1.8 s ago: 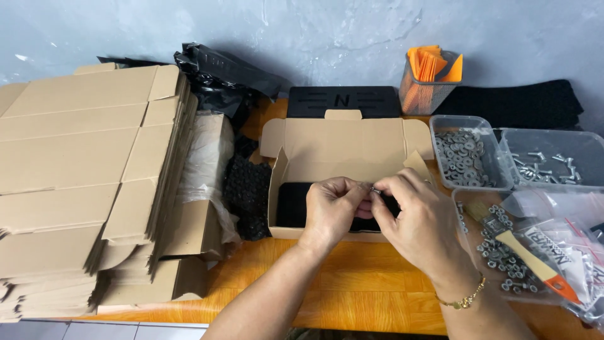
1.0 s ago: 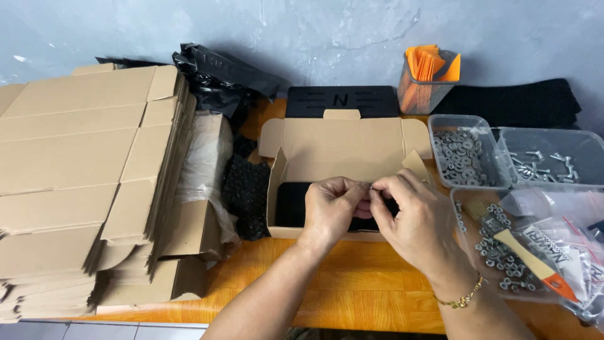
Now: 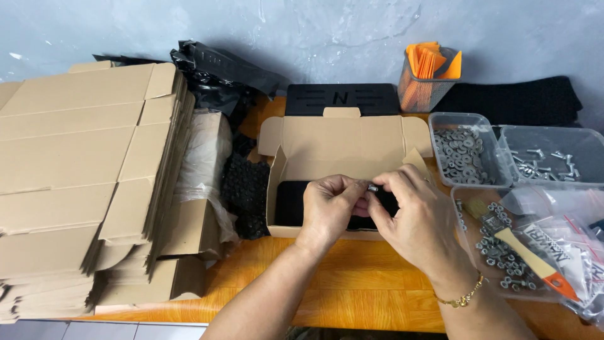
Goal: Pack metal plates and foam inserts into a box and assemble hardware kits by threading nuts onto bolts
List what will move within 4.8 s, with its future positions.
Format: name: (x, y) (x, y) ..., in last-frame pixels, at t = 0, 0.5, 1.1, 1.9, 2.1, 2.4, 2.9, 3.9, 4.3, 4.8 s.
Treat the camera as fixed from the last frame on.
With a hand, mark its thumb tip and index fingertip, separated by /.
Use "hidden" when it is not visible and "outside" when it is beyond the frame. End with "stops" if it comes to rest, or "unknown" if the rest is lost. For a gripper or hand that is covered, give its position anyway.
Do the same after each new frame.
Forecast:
left hand: (368, 184)/(371, 190) (366, 184)/(372, 191) (369, 185)/(374, 191) (339, 168)/(337, 165) (319, 167)/(320, 163) (318, 173)/(320, 166) (331, 196)/(338, 192) (328, 196)/(335, 197) stops
right hand: (371, 194)/(376, 187) (373, 195)/(375, 188) (369, 192)/(375, 190) (371, 182)/(373, 176) (341, 215)/(343, 203) (332, 229)/(340, 231) (362, 217)/(372, 225) stops

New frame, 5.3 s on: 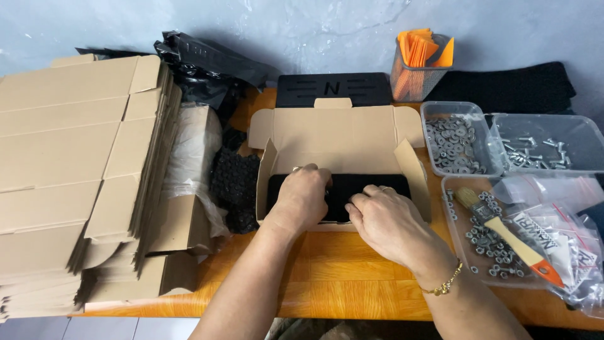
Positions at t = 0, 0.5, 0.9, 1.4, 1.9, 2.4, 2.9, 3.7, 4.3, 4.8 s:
left hand: (315, 195)/(324, 188) (328, 165)/(329, 162) (346, 168)/(339, 175) (361, 170)/(354, 179) (372, 173)/(366, 180) (371, 169)/(367, 177) (375, 175)/(362, 188) (364, 169)/(356, 181) stops
right hand: (348, 209)/(357, 216) (352, 210)/(353, 199) (454, 214)/(447, 192) (529, 224)/(513, 220) (510, 239)/(513, 257) (548, 154)/(536, 157) (536, 128)/(536, 138) (525, 148)/(518, 158) (537, 150)/(538, 163) (526, 155)/(524, 161)

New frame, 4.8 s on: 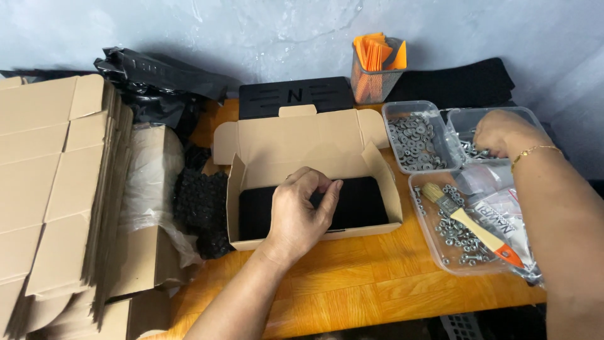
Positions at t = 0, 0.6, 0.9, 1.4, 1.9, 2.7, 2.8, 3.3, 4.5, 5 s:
silver bolt: hidden hidden (442, 117) (342, 200) (339, 183) (337, 181) (337, 181) (338, 184) (354, 196) (342, 193)
flat metal washer: hidden hidden hidden hidden hidden hidden hidden (429, 135) (355, 194) (342, 192)
left hand: (337, 183)/(327, 195) (336, 183)/(326, 197) (337, 185)/(339, 191) (342, 190)/(348, 192) (337, 186)/(340, 187) (337, 187)/(338, 182) (337, 187)/(337, 183) (335, 189)/(337, 187) (349, 205)/(350, 197) (337, 187)/(344, 187)
right hand: (479, 147)/(479, 152) (487, 133)/(481, 139) (443, 129)/(439, 119) (343, 215)/(336, 216) (421, 147)/(418, 142) (414, 140)/(413, 140) (418, 139)/(415, 134) (431, 134)/(428, 135) (362, 202)/(362, 195) (347, 206)/(341, 198)

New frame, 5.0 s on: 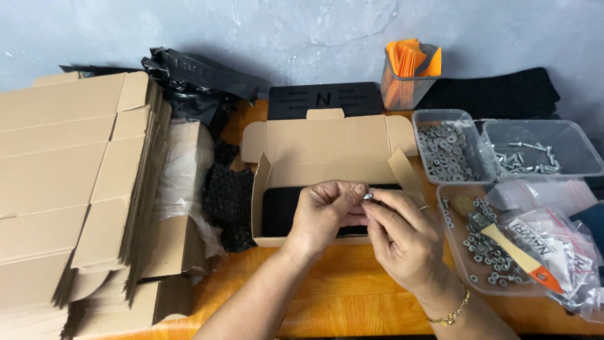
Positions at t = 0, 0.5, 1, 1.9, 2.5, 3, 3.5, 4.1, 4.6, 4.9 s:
silver bolt: (367, 196) (367, 203) (371, 203) (380, 203) (375, 202) (367, 198) (360, 194) stops
flat metal washer: (368, 195) (368, 202) (369, 201) (375, 203) (374, 202) (367, 198) (360, 194) stops
left hand: (362, 191)/(369, 191) (364, 196)/(370, 191) (366, 197)/(374, 189) (370, 198)/(377, 207) (370, 201)/(376, 207) (363, 197)/(369, 204) (355, 190)/(362, 198) stops
right hand: (372, 209)/(366, 201) (370, 205)/(371, 195) (375, 205)/(374, 198) (384, 205)/(379, 198) (377, 207)/(376, 196) (382, 211)/(383, 194) (479, 260)/(474, 239) (470, 254)/(463, 241) (462, 235)/(457, 233) (480, 230)/(459, 238)

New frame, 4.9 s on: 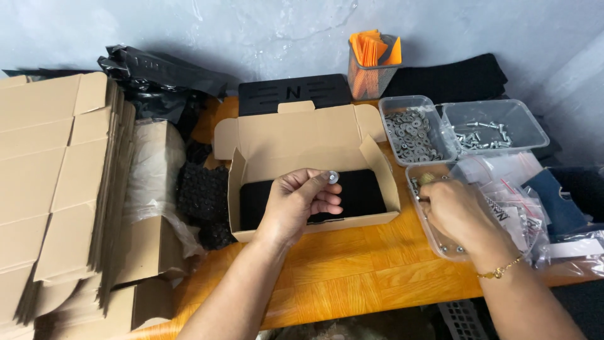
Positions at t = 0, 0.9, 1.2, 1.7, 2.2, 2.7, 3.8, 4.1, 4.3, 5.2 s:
silver bolt: (332, 177) (336, 181) (333, 182) (334, 183) (336, 182) (339, 186) (337, 191) stops
flat metal washer: (332, 177) (335, 180) (332, 182) (333, 182) (335, 182) (338, 186) (337, 191) stops
silver hex nut: hidden (378, 188) (337, 183) (338, 185) (341, 183) (342, 187) (339, 191) stops
left hand: (327, 174)/(335, 180) (331, 180)/(339, 185) (329, 181)/(337, 185) (327, 180)/(334, 185) (328, 179)/(333, 186) (335, 180)/(340, 183) (333, 185)/(335, 192) (332, 186)/(336, 193) (333, 184)/(332, 198) (336, 182)/(333, 200)
right hand: (446, 203)/(429, 213) (374, 197)/(378, 187) (335, 184)/(337, 179) (334, 189)/(335, 183) (340, 187)/(337, 180) (337, 190)/(339, 183) (340, 192)/(338, 188) (337, 194)/(341, 190) (342, 195)/(338, 189) (337, 202)/(339, 193)

